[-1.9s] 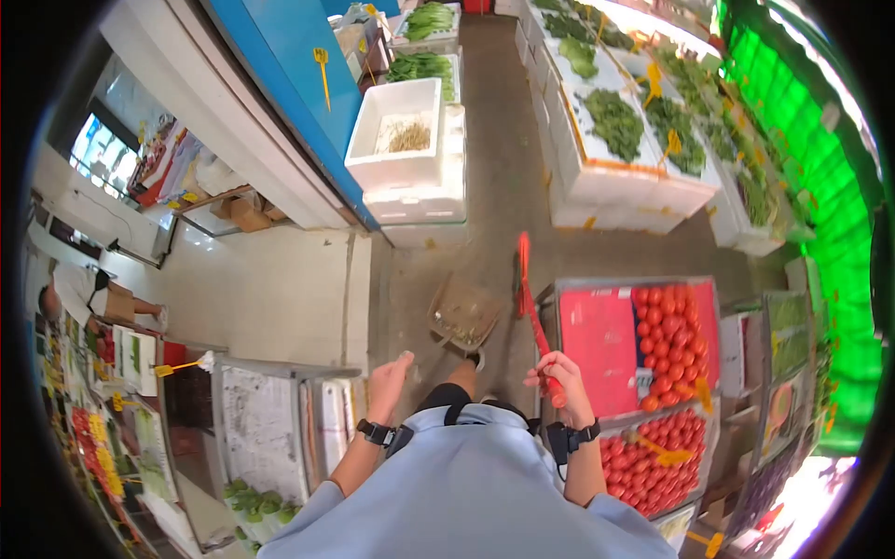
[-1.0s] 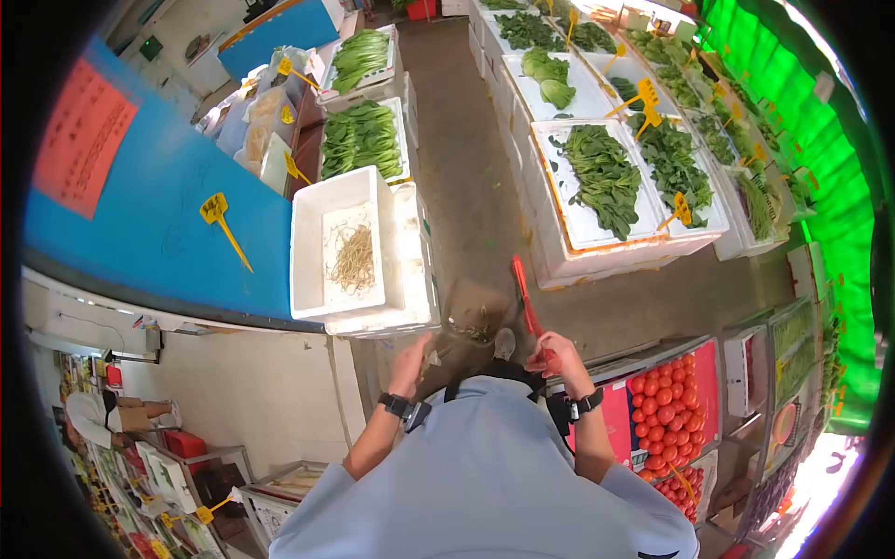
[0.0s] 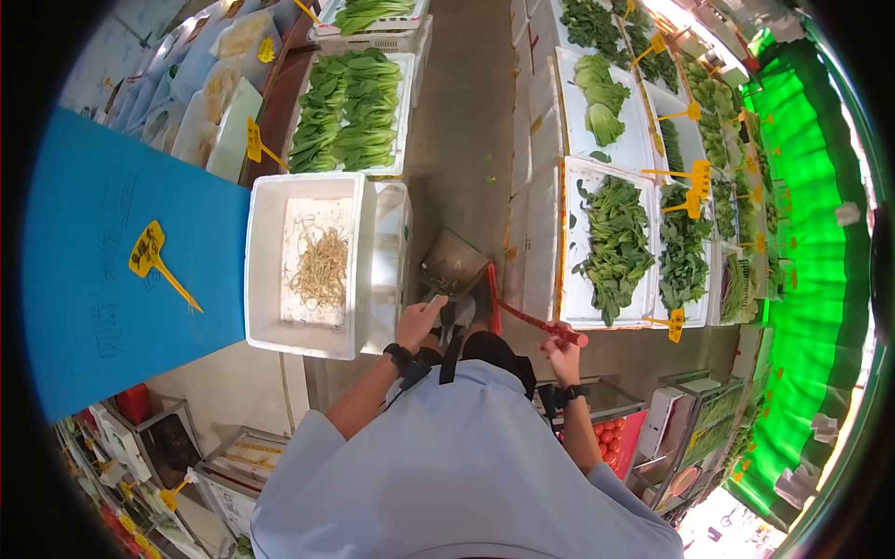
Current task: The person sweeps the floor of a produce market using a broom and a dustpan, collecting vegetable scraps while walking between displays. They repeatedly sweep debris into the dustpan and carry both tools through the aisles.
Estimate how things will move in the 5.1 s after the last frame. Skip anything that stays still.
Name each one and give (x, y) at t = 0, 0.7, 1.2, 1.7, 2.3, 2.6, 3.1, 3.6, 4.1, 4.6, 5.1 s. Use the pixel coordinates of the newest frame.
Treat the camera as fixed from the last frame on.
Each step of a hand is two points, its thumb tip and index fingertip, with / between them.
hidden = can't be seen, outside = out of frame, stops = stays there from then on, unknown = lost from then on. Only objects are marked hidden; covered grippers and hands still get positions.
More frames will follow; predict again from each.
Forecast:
red broom: (520, 316) (539, 264) (520, 235) (522, 234) (513, 230) (512, 236) (515, 227) (527, 237) (511, 207) (483, 210) (510, 230)
long-handled dustpan: (453, 266) (470, 228) (462, 220) (461, 214) (459, 215) (459, 216) (464, 220) (465, 220) (455, 225) (436, 228) (440, 230)
left hand: (444, 299)/(432, 322) (466, 245)/(447, 262) (472, 239)/(450, 244) (479, 236)/(458, 242) (484, 236)/(464, 244) (481, 238)/(461, 246) (483, 244)/(463, 249) (482, 245)/(461, 250) (482, 252)/(462, 258) (480, 247)/(462, 255) (451, 261)/(445, 260)
right hand: (550, 338)/(550, 324) (543, 269)/(543, 279) (513, 229)/(517, 240) (527, 238)/(531, 245) (505, 235)/(511, 236) (508, 253)/(514, 251) (502, 233)/(506, 232) (521, 251)/(530, 251) (504, 203)/(508, 209) (486, 210)/(493, 214) (525, 241)/(535, 246)

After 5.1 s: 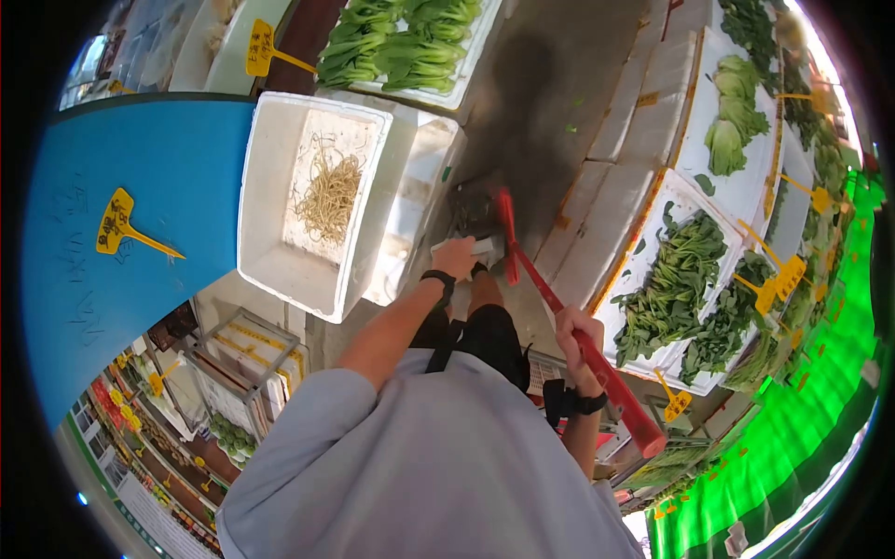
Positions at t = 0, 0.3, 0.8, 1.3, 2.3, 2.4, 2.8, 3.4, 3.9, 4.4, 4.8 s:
red broom: (551, 302) (605, 342) (675, 314) (681, 221) (685, 88) (685, 86) (681, 59) (696, 15) (678, 49) (666, 0) (701, 5)
long-handled dustpan: (478, 210) (513, 211) (550, 134) (611, 40) (679, 29) (679, 33) (676, 39) (671, 32) (665, 14) (669, 15) (661, 11)
left hand: (478, 254)/(471, 248) (478, 244)/(469, 238) (517, 165)/(508, 157) (576, 43)/(569, 37) outside (646, 1)/(648, 2) (649, 20)/(654, 23) (647, 16)/(644, 18) outside/(641, 0) (648, 2)/(648, 3) outside
right hand: (560, 332)/(570, 340) (607, 372)/(614, 379) (685, 366)/(688, 381) (685, 242)/(688, 261) (673, 77)/(672, 78) (672, 69)/(671, 70) (668, 35)/(668, 41) outside (664, 25)/(664, 30) outside outside

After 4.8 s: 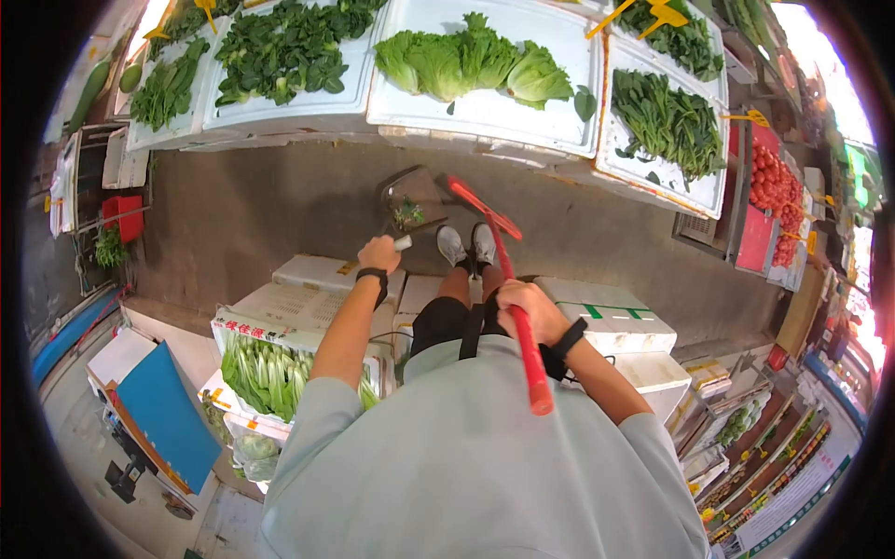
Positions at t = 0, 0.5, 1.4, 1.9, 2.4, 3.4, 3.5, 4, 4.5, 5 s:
red broom: (505, 266) (608, 273) (554, 273) (535, 244) (482, 263) (444, 252) (460, 255) (464, 235) (432, 263) (501, 267)
long-handled dustpan: (413, 203) (424, 220) (444, 200) (426, 198) (419, 199) (399, 199) (400, 199) (387, 207) (384, 209) (378, 223)
left hand: (395, 250)/(390, 247) (386, 268)/(378, 267) (408, 246)/(407, 243) (417, 235)/(417, 234) (409, 237)/(409, 235) (388, 240)/(384, 238) (383, 247)/(378, 245) (383, 249)/(380, 249) (376, 256)/(373, 252) (347, 291)/(341, 289)
right hand: (505, 318)/(515, 312) (601, 290)/(602, 292) (561, 310)/(568, 310) (514, 270)/(520, 268) (484, 311)/(493, 305) (440, 304)/(448, 296) (463, 309)/(471, 301) (446, 284)/(454, 276) (442, 320)/(448, 310) (513, 305)/(523, 302)

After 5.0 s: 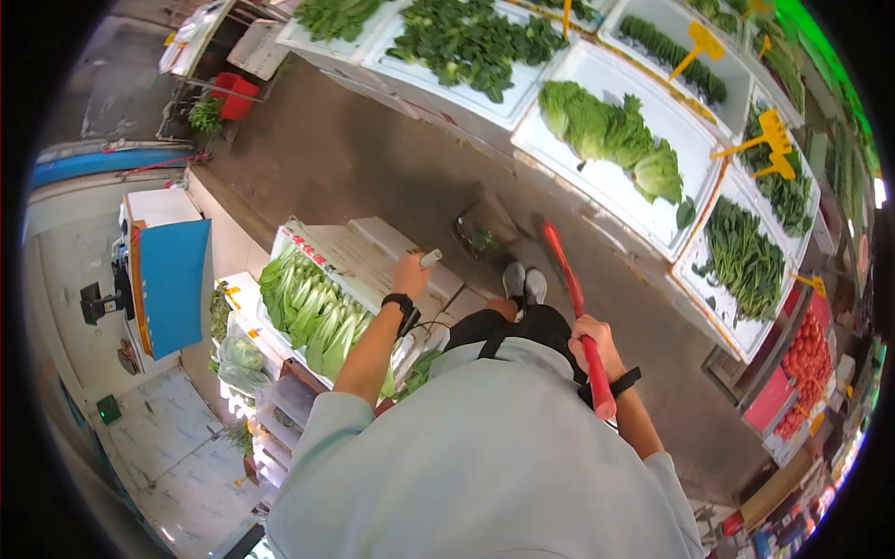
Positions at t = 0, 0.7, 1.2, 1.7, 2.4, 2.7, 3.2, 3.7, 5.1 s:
red broom: (578, 307) (526, 263) (583, 224) (501, 159) (405, 98) (375, 82) (325, 113) (290, 114) (224, 122)
long-handled dustpan: (485, 226) (367, 192) (282, 191) (266, 193) (221, 142) (206, 119) (218, 80) (215, 79) (219, 106)
left hand: (430, 267)/(425, 263) (354, 317)/(353, 315) (316, 268)/(320, 270) (283, 232)/(290, 239) (228, 173)/(232, 179) (207, 154)/(210, 159) (188, 125)/(188, 132) (184, 115)/(184, 119) (204, 117)/(204, 117)
right hand: (572, 341)/(581, 342) (550, 286)/(555, 288) (503, 215)/(509, 216) (437, 120)/(442, 119) (373, 100)/(378, 99) (353, 104)/(357, 104) (323, 117)/(328, 117) (282, 121)/(286, 126) (218, 133)/(218, 132)

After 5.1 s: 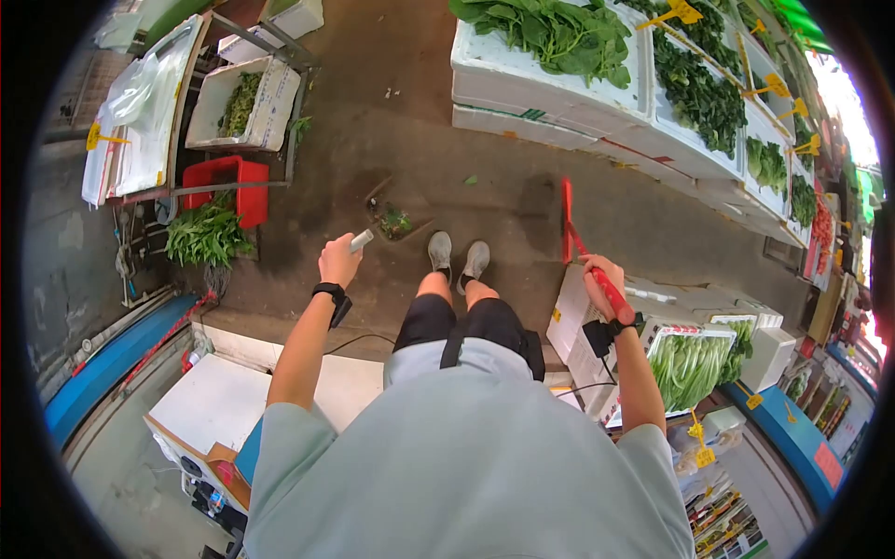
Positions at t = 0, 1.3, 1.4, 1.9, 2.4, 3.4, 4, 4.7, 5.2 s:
red broom: (579, 246) (457, 225) (462, 219) (418, 225) (434, 241) (407, 270) (380, 258) (354, 69) (330, 39)
long-handled dustpan: (399, 210) (391, 189) (386, 190) (380, 190) (379, 192) (363, 209) (327, 271) (296, 203) (268, 104)
left hand: (361, 244)/(354, 245) (378, 230)/(378, 229) (377, 230)/(377, 230) (383, 221)/(381, 221) (366, 235)/(365, 236) (354, 263)/(352, 262) (326, 316)/(326, 313) (278, 257)/(277, 261) (261, 152)/(259, 151)
right hand: (588, 270)/(585, 268) (468, 267)/(468, 265) (469, 252)/(470, 251) (420, 269)/(418, 260) (442, 289)/(441, 288) (423, 333)/(422, 328) (430, 288)/(424, 294) (375, 73)/(372, 73) (335, 34)/(335, 36)

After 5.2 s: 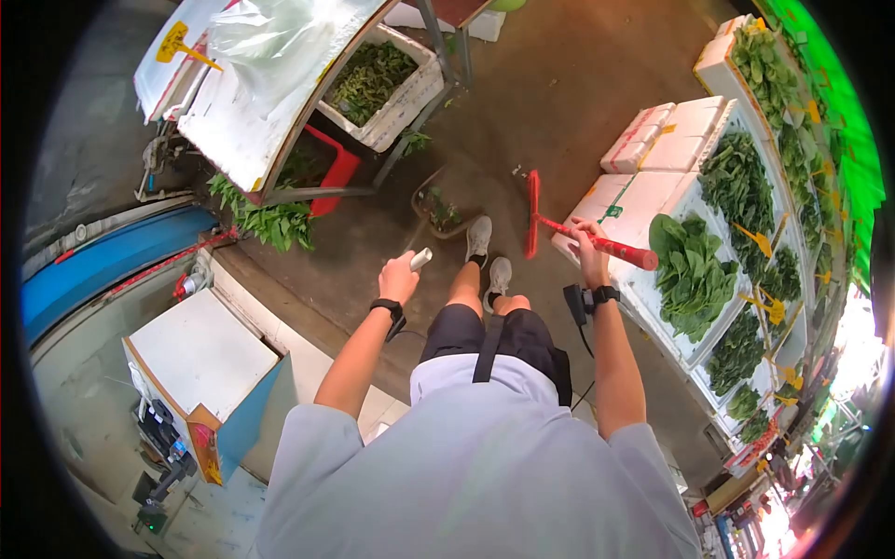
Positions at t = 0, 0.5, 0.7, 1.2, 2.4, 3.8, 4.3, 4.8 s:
red broom: (566, 231) (539, 192) (534, 197) (560, 201) (509, 179) (388, 168) (385, 190) (385, 214)
long-handled dustpan: (445, 204) (472, 155) (475, 151) (475, 150) (415, 174) (355, 181) (355, 204) (364, 217)
left hand: (417, 267)/(413, 262) (478, 192)/(476, 190) (492, 186)/(491, 187) (482, 193)/(481, 193) (409, 229)/(407, 226) (369, 209)/(367, 212) (373, 228)/(370, 234) (379, 260)/(376, 265)
right hand: (576, 232)/(574, 234) (534, 205)/(539, 209) (523, 214)/(532, 214) (560, 227)/(568, 225) (519, 220)/(525, 214) (414, 200)/(415, 189) (402, 236)/(402, 222) (427, 261)/(428, 247)

